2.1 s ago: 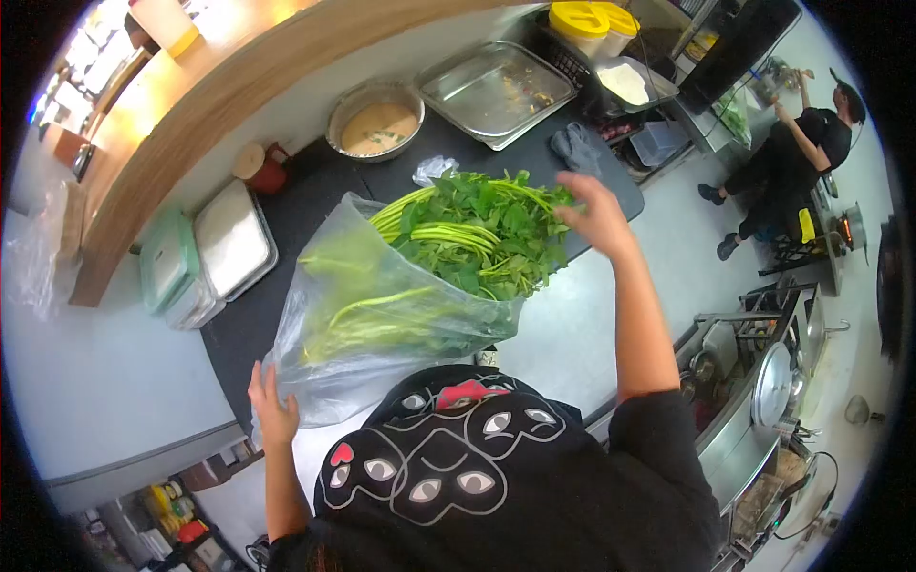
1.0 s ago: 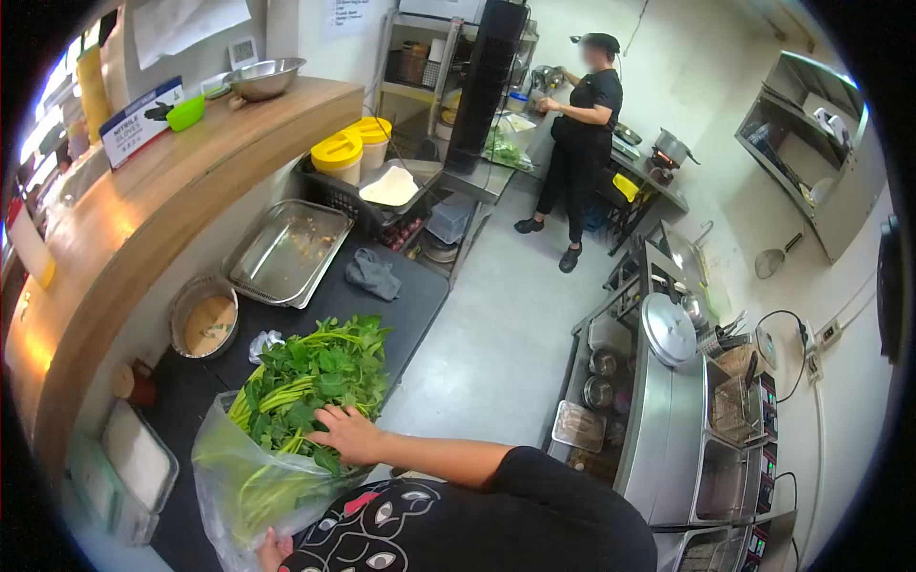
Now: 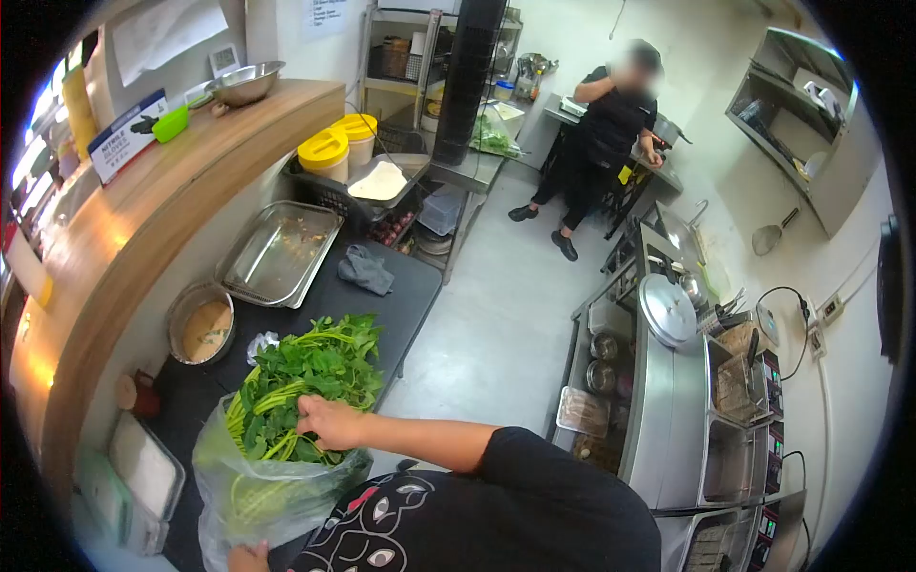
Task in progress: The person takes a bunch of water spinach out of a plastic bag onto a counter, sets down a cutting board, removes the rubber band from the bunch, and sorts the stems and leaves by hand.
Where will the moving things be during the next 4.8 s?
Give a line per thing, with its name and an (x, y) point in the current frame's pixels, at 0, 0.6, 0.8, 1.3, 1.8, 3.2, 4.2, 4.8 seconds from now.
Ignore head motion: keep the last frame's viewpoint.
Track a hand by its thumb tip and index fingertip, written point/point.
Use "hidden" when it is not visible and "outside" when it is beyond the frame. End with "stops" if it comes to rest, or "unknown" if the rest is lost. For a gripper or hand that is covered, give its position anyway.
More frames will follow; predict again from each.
clear plastic bag: (255, 498) (238, 495) (241, 500) (245, 516) (256, 517) (252, 492) (243, 517) (241, 518)
bunch of water spinach: (293, 408) (305, 419) (302, 418) (297, 423) (301, 425) (292, 417) (292, 417) (279, 435)
left hand: (268, 545)/(255, 550) (308, 482)/(302, 453) (309, 482)/(308, 471) (332, 493)/(321, 469) (369, 493)/(366, 471) (372, 512)/(358, 488) (323, 520)/(308, 501) (251, 541)/(218, 533)
right hand: (325, 444)/(301, 431) (343, 465)/(327, 461) (346, 446)/(329, 439) (341, 421)/(319, 416) (327, 418)/(319, 413) (329, 496)/(330, 499) (343, 469)/(336, 464) (324, 476)/(306, 467)

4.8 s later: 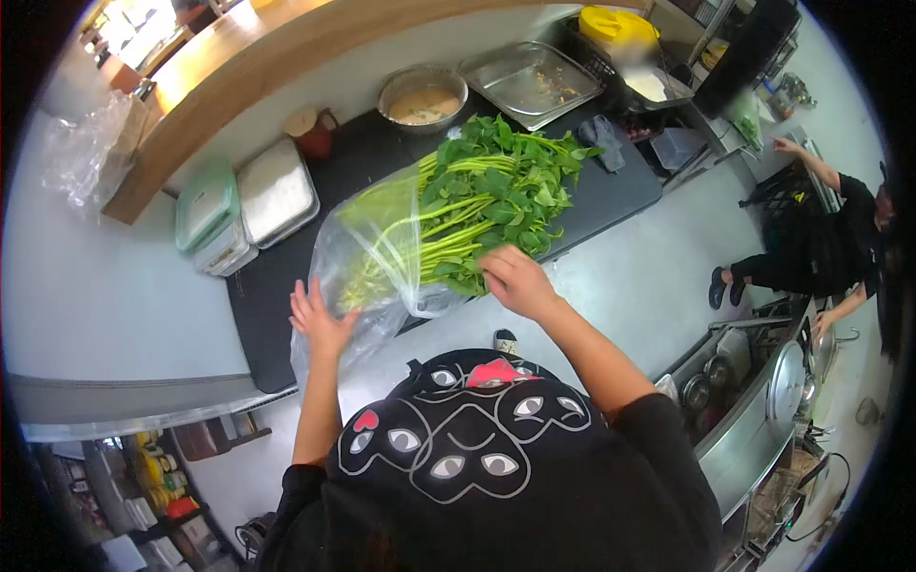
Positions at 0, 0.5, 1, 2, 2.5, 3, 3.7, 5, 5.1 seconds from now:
clear plastic bag: (358, 279) (368, 277) (349, 282) (334, 316) (350, 330) (265, 380) (289, 394) (449, 368) (462, 362)
bunch of water spinach: (465, 222) (471, 212) (482, 201) (476, 221) (478, 212) stops
left hand: (349, 307)/(320, 282) (318, 288)/(323, 289) (260, 286)/(264, 287) (273, 337)/(240, 324) (284, 362)/(279, 360) (207, 430)/(178, 402) (269, 447)/(213, 405) (430, 420)/(414, 407) (431, 432)/(411, 422)
right hand: (489, 281)/(480, 261) (464, 279)/(435, 215) (480, 259)/(458, 213) (488, 248)/(472, 195) (489, 252)/(473, 211) (480, 252)/(469, 213) (310, 393)/(292, 370) (462, 368)/(455, 367) (467, 364)/(462, 363)

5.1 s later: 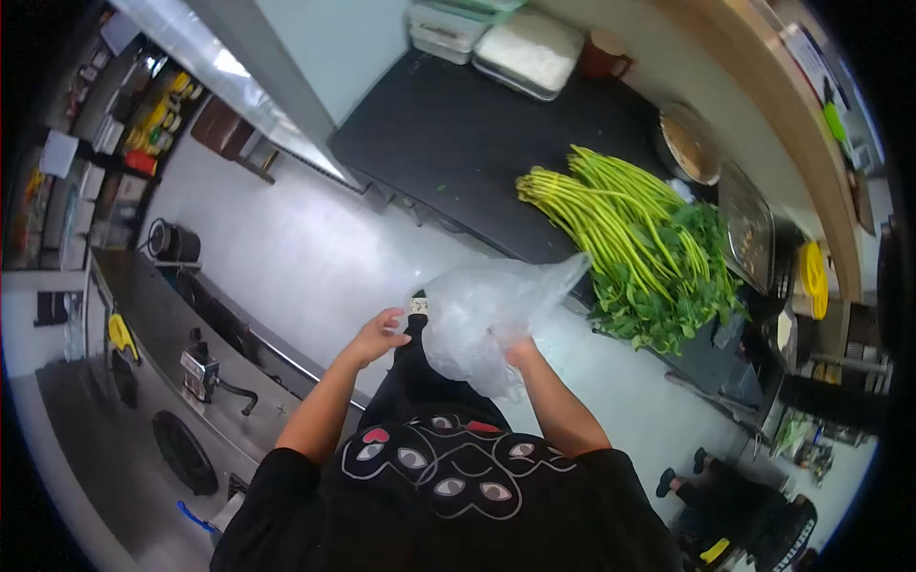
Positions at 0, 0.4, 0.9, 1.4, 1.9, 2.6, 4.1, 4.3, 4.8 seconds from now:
clear plastic bag: (484, 317) (448, 312) hidden hidden hidden hidden hidden hidden hidden
left hand: (411, 339)/(403, 312) (416, 310)/(416, 297) (345, 338)/(339, 330) (345, 308)/(344, 304) (471, 275)/(471, 267) (617, 300)/(608, 287) (765, 462)/(765, 453) (775, 456)/(775, 449) (793, 448)/(793, 445)
right hand: (487, 324)/(482, 319) (450, 299)/(441, 299) (460, 223)/(464, 226) (465, 267)/(476, 259) (556, 434)/(560, 434) (570, 502)/(569, 502) (726, 498)/(726, 496) (744, 485)/(745, 482) (795, 458)/(797, 455)

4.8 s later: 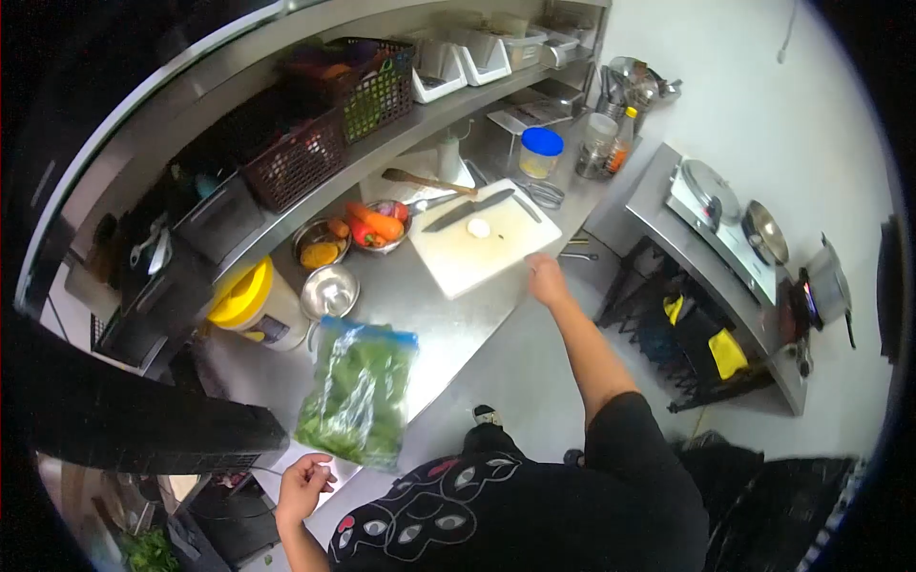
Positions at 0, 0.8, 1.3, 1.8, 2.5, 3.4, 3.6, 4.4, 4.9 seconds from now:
white cutting board: (484, 239) (484, 239) (484, 239) (483, 238) (489, 261) (498, 254) (496, 258) (481, 281) (388, 365)
kitchen knife with gray handle: (468, 210) (472, 204) (533, 197) (517, 207) (559, 240) (574, 229) (574, 249) (610, 234) (561, 244)
peeled white onion: (478, 227) (478, 227) (478, 227) (478, 227) (487, 248) (392, 204) (392, 204) hidden hidden
left hand: (330, 471)/(332, 461) (486, 310)/(483, 299) (485, 299)/(480, 272) (483, 290)/(473, 269) (497, 257)/(489, 238) (496, 291)/(493, 297) (514, 303)/(515, 303) (450, 306)/(448, 291) (302, 426)/(316, 395)
right hand: (531, 270)/(526, 260) (506, 202)/(499, 202) (558, 219)/(562, 213) (544, 230)/(551, 224) (552, 274)/(557, 273) (561, 260)/(562, 260) (556, 274)/(556, 275) (599, 257)/(595, 254) (541, 269)/(541, 260)

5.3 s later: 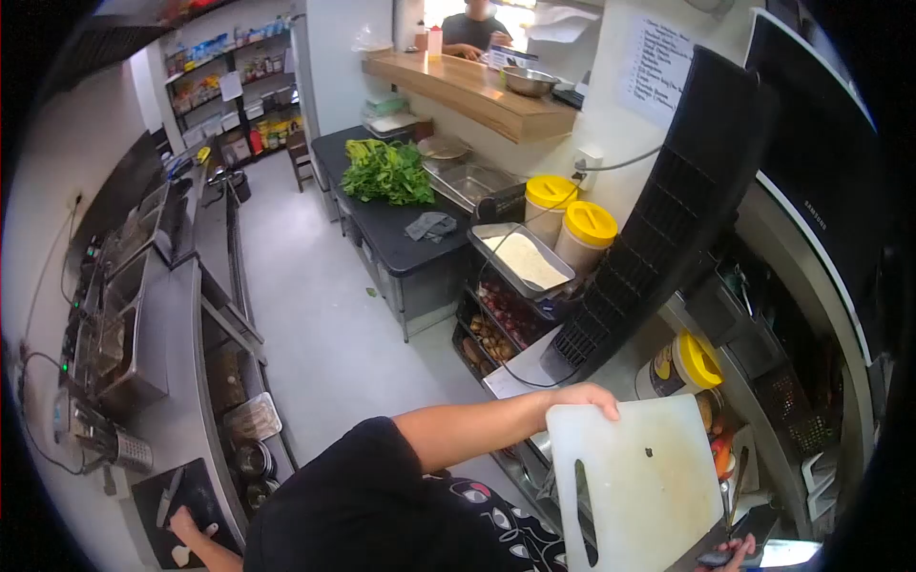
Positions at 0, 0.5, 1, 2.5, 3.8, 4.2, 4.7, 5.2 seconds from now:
bunch of water spinach: (384, 172) (384, 172) (384, 172) (384, 172) (383, 165) (376, 166) (374, 153) (365, 139)
white cutting board: (637, 483) (492, 474) (273, 306) (284, 140) (325, 150) (337, 147) (334, 116) (334, 116)
kitchen knife with gray handle: (766, 553) (793, 481) (593, 390) (403, 208) stops
left hand: (610, 410)/(619, 422) (414, 386)/(461, 386) (217, 321)/(241, 300) (261, 150)/(264, 149) (318, 134)/(321, 137) (347, 135)/(349, 136) (357, 138)/(368, 130) (341, 121)/(350, 112)
right hand: (748, 540)/(749, 535) (751, 495)/(754, 481) (515, 384)/(520, 369) (386, 157)/(392, 157) (358, 157)/(368, 142) (350, 154)/(360, 147) (341, 148)/(350, 138) (347, 132)/(358, 115)

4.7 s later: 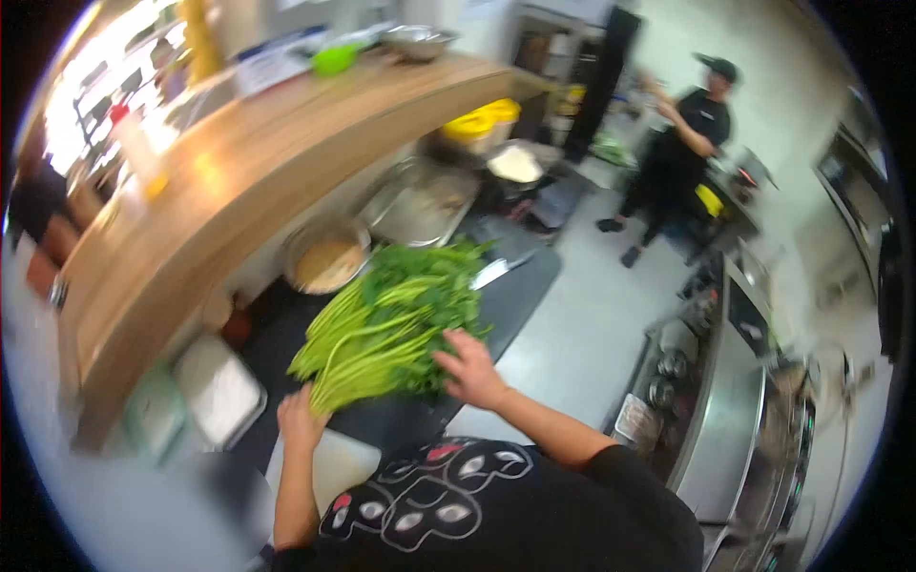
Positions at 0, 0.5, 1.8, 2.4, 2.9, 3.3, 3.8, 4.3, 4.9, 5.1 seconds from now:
bunch of water spinach: (389, 343) (411, 332) (404, 366) (399, 371) (389, 349) (385, 347) (391, 327) (340, 341) (349, 358) (353, 351)
yellow rubber band: (326, 411) (326, 411) (365, 425) (348, 442) (243, 427) (272, 390) (282, 394) stops
left hand: (329, 414)/(309, 385) (364, 419)/(344, 389) (342, 427)/(339, 417) (337, 452)/(318, 450) (234, 420)/(253, 436) (279, 393)/(280, 400) (294, 394)/(266, 377) (364, 346)/(345, 325) (319, 354)/(318, 336) (321, 350)/(322, 331)
right hand: (450, 380)/(438, 352) (375, 403)/(347, 363) (383, 413)/(350, 390) (373, 412)/(340, 389) (361, 384)/(332, 356) (361, 383)/(332, 349) (364, 336)/(344, 287) (314, 363)/(279, 290) (396, 324)/(375, 297) (397, 324)/(386, 307)

